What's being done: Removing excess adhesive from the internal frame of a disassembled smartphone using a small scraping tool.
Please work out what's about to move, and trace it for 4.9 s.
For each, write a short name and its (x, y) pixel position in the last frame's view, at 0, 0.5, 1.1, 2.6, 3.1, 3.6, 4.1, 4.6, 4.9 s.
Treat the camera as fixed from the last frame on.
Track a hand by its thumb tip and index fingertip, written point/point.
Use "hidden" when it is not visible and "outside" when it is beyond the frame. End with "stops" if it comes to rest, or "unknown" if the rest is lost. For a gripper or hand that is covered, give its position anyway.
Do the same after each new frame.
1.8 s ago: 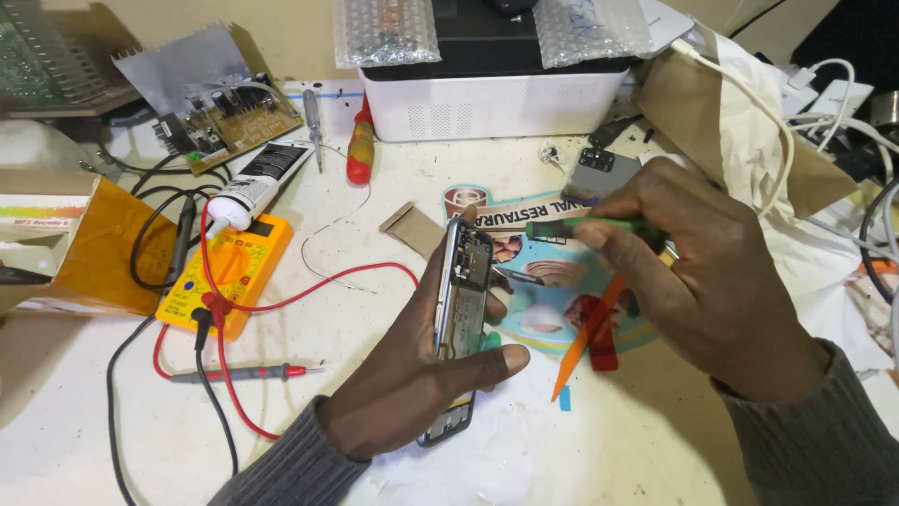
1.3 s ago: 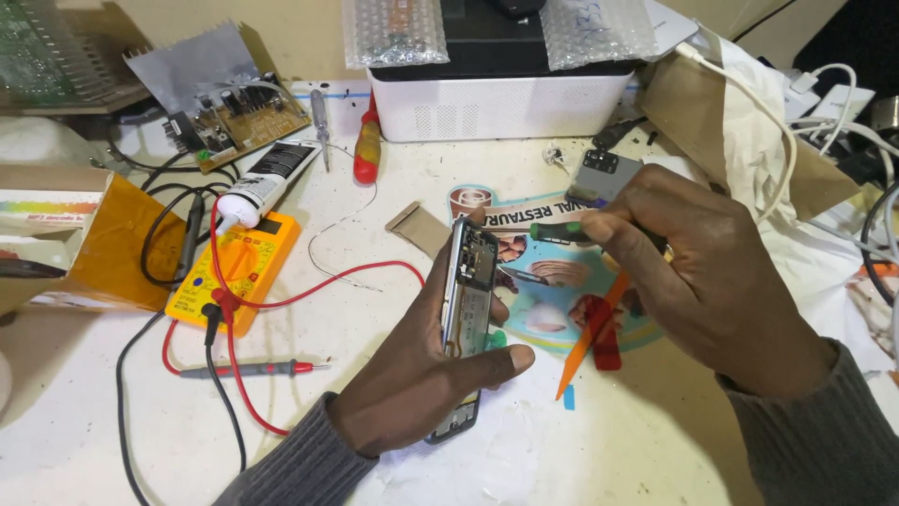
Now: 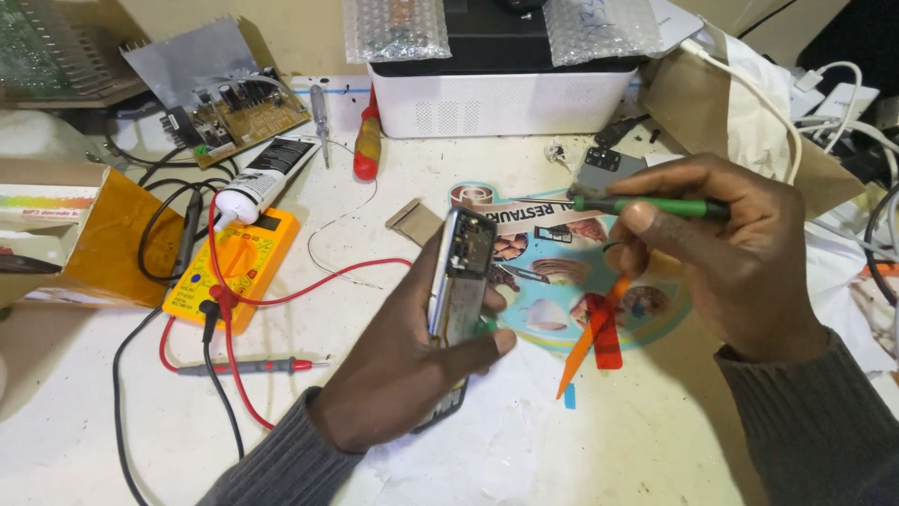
opened smartphone with exposed battery: (458, 315) (394, 282) (422, 293) (406, 288) (441, 303) (466, 319) (466, 321) (419, 289) (416, 288)
green precision screwdriver: (625, 205) (583, 251) (600, 251) (572, 276) (603, 242) (595, 265) (586, 267) (596, 260) (589, 263)
left hand: (514, 335)/(490, 241) (439, 281)/(423, 235) (468, 277)/(475, 240) (463, 274)/(451, 237) (471, 272)/(474, 247) (494, 290)/(509, 262) (501, 291)/(515, 260) (461, 283)/(473, 229) (464, 280)/(471, 225)
right hand: (628, 216)/(619, 190) (582, 257)/(572, 245) (602, 250)/(594, 245) (560, 285)/(567, 275) (592, 249)/(609, 228) (574, 269)/(583, 244) (571, 270)/(575, 247) (600, 256)/(593, 246) (595, 255)/(593, 249)

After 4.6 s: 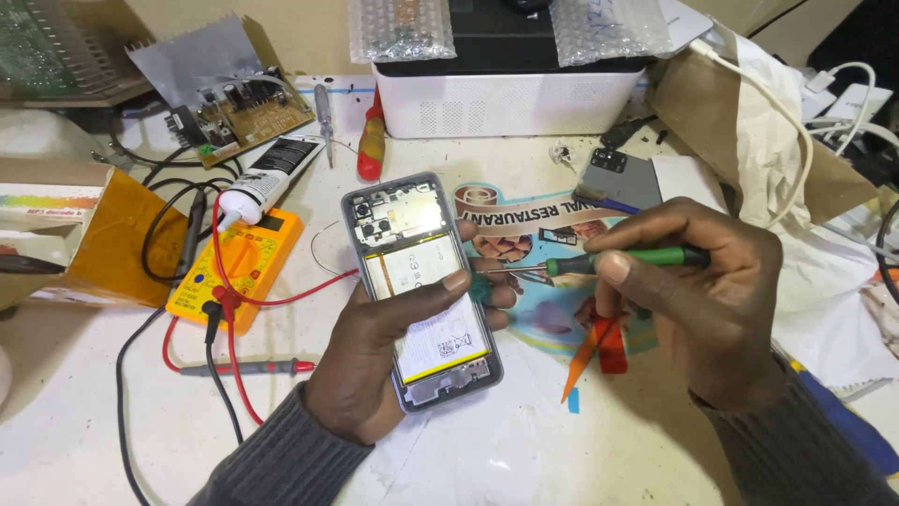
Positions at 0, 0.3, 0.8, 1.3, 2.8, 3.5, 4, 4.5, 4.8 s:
opened smartphone with exposed battery: (421, 291) (418, 290) (403, 281) (400, 280) (466, 325) (458, 323) (405, 286) (396, 282) (397, 281)
green precision screwdriver: (601, 263) (594, 266) (590, 270) (589, 279) (598, 273) (601, 269) (594, 278) stops
left hand: (464, 285)/(477, 230) (467, 282)/(475, 227) (463, 270)/(450, 216) (456, 260)/(443, 214) (512, 314)/(514, 256) (503, 301)/(504, 274) (461, 275)/(457, 221) (454, 267)/(444, 219) (456, 268)/(445, 216)
right hand: (605, 260)/(598, 249) (600, 258)/(598, 252) (589, 267)/(596, 250) (574, 282)/(580, 262) (588, 273)/(603, 249) (588, 276)/(606, 248) (582, 279)/(598, 253) (577, 288)/(593, 262) (583, 285)/(599, 256)

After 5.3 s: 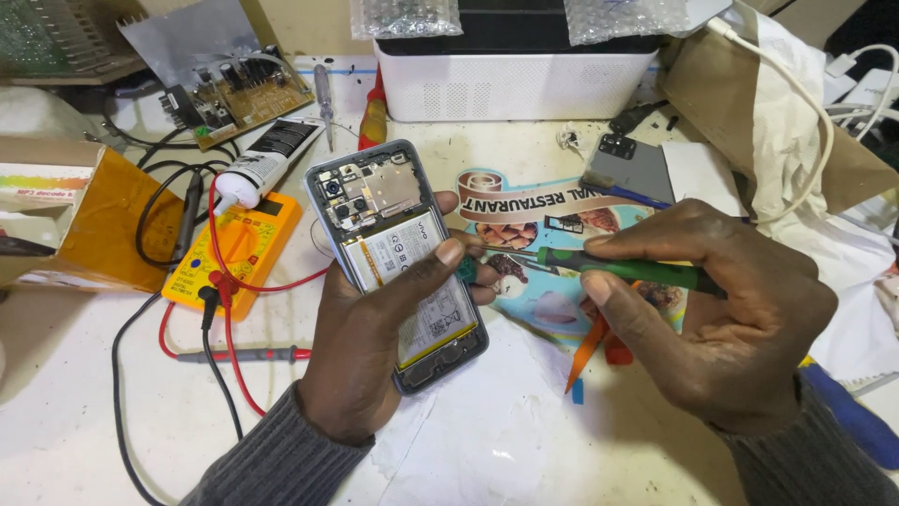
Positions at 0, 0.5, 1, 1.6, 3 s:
opened smartphone with exposed battery: (399, 264) (463, 309) (468, 313) (467, 315) (470, 325)
green precision screwdriver: (604, 266) (604, 264) (603, 265) (598, 251) (587, 242)
left hand: (459, 251)/(452, 194) (506, 289)/(505, 225) (510, 294)/(512, 234) (516, 300)/(504, 223) (525, 352)/(488, 206)
right hand: (595, 272)/(613, 243) (597, 273)/(616, 238) (592, 273)/(608, 243) (601, 265)/(617, 230) (611, 240)/(593, 235)

